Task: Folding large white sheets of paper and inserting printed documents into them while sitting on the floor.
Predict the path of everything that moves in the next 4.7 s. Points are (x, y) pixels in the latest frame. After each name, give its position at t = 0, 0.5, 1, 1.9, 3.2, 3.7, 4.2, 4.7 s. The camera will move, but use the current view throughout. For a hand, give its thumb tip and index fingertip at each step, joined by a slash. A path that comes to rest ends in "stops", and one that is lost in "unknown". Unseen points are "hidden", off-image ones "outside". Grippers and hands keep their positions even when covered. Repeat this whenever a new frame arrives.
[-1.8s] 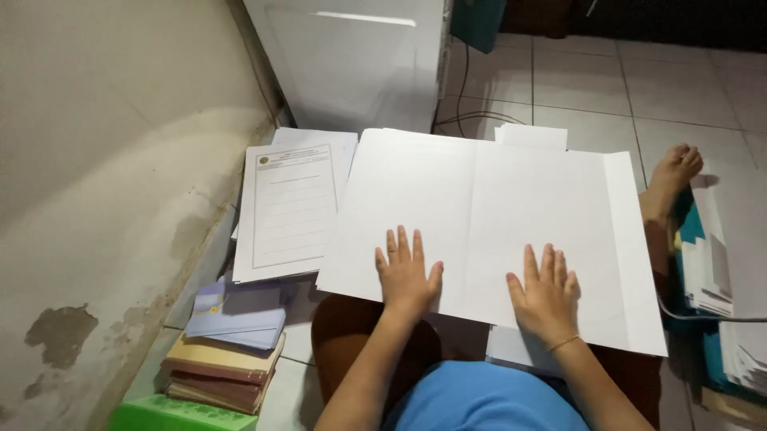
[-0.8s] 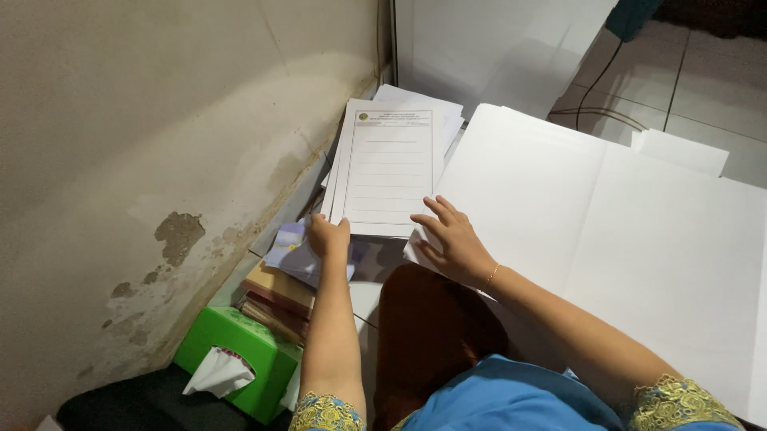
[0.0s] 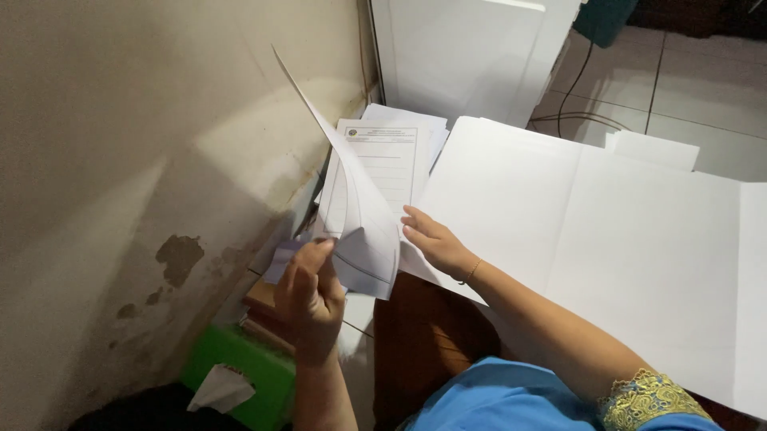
white paper folder with printed cover: (357, 206) (573, 184) (678, 286) (639, 270) (602, 254) (603, 246) stops
left hand: (331, 252)/(327, 242) (451, 305)/(434, 280) (584, 350)/(563, 303) (552, 317)/(544, 315) (624, 295)/(596, 249) (612, 292)/(593, 242) (607, 292)/(586, 242) (621, 286)/(595, 240)
right hand: (407, 231)/(405, 210) (619, 270)/(614, 245) (759, 343)/outside (743, 349)/outside (665, 324)/(703, 310) (705, 297)/(763, 287) (720, 214)/outside (696, 337)/(735, 318)

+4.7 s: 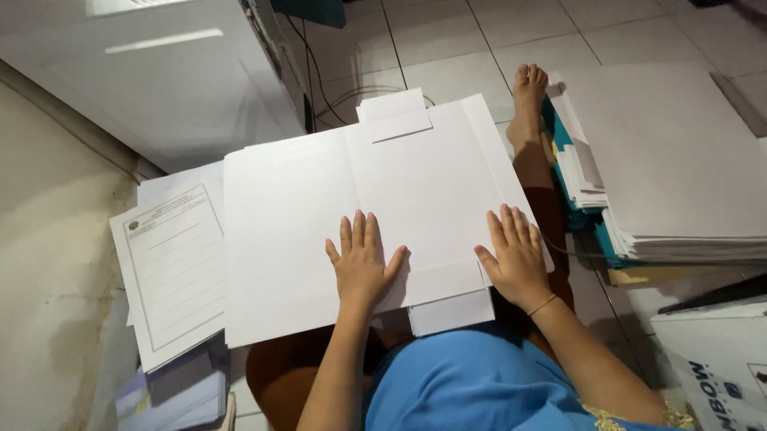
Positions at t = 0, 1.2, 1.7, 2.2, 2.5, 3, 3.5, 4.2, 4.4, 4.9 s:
right hand: (475, 247)/(490, 213) (409, 312)/(401, 270) (455, 197)/(484, 164) (444, 153)/(467, 127) (467, 230)/(494, 196) (403, 314)/(395, 267) (465, 238)/(487, 207) (437, 134)/(458, 112) (449, 169)/(471, 144) (445, 284)/(459, 243)

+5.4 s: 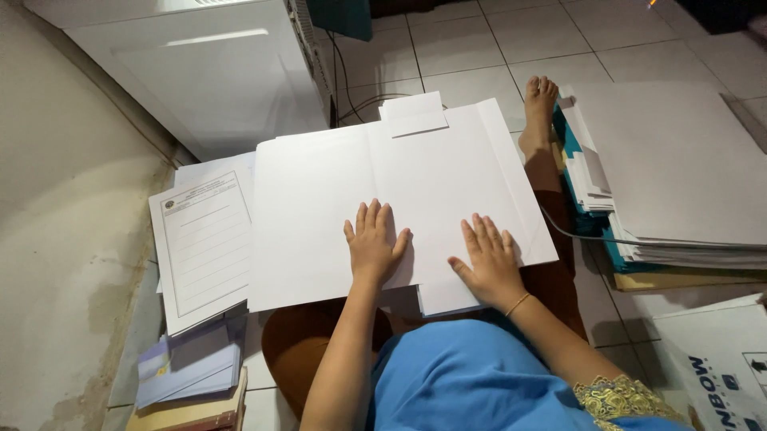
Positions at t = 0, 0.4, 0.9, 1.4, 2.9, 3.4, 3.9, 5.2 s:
left hand: (408, 229)/(387, 207) (409, 229)/(388, 208) (407, 228)/(386, 207) (407, 229)/(386, 207) (406, 229)/(386, 208) (407, 230)/(387, 209) (410, 232)/(384, 205) (403, 143)/(375, 124)
right hand: (449, 260)/(463, 223) (461, 176)/(485, 151) (451, 141)/(471, 121) (463, 246)/(484, 214) (452, 146)/(473, 125) (469, 258)/(489, 222) (431, 301)/(428, 253) (458, 296)/(475, 246)

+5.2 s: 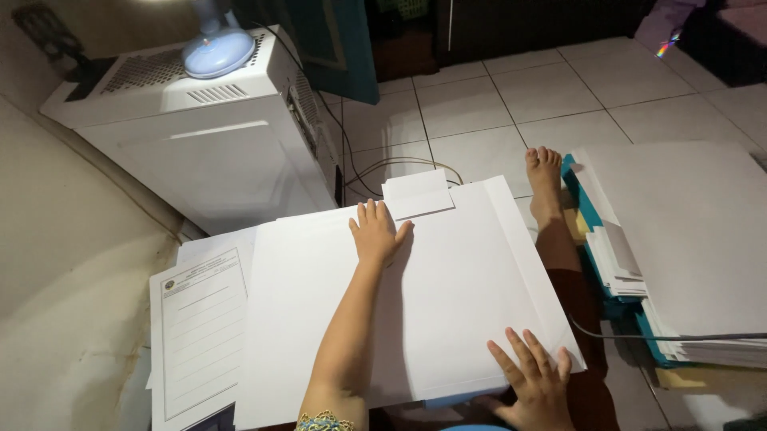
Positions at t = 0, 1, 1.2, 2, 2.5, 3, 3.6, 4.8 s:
left hand: (410, 225)/(381, 204) (457, 213)/(433, 184) (431, 210)/(403, 187) (431, 367)/(397, 332) (427, 317)/(392, 284) (466, 215)/(430, 191) (403, 242)/(373, 219) (413, 289)/(380, 258)

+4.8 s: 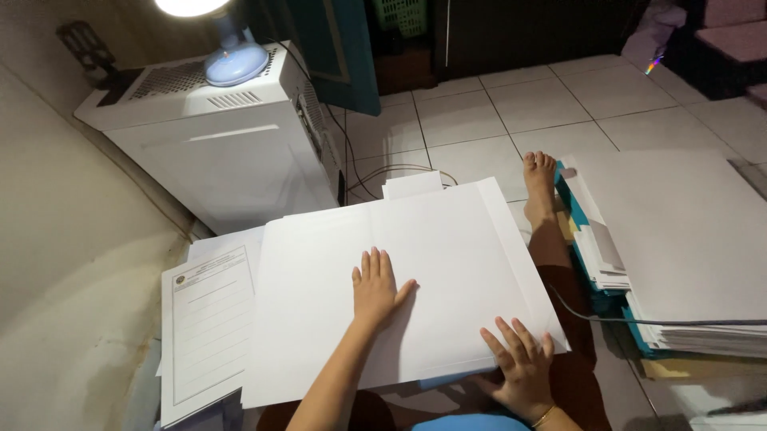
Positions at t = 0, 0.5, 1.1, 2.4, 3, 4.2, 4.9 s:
left hand: (413, 281)/(382, 253) (461, 210)/(426, 191) (407, 237)/(378, 217) (406, 233)/(370, 217) (435, 214)/(413, 188) (422, 316)/(388, 289) (472, 214)/(441, 190)

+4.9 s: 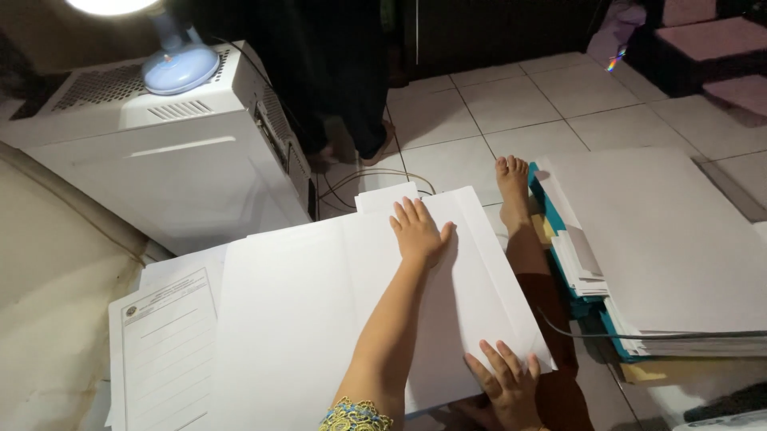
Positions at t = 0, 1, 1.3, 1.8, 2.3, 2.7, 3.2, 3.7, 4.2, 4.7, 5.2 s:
left hand: (449, 225)/(415, 200) (400, 372)/(370, 339) (312, 399)/(270, 373) (395, 384)/(364, 346) (295, 383)/(253, 369) (408, 379)/(383, 342) (280, 386)/(241, 378) (409, 390)/(396, 349) (318, 371)/(277, 356) (352, 368)/(322, 338) (356, 368)/(322, 342)
right hand: (453, 399)/(468, 357) (454, 411)/(465, 351) (494, 374)/(510, 327) (407, 383)/(412, 336) (492, 345)/(505, 308) (414, 389)/(412, 348) (496, 347)/(515, 311) (420, 401)/(410, 361) (468, 340)/(491, 304) (450, 345)/(460, 306) (426, 351)/(441, 313)

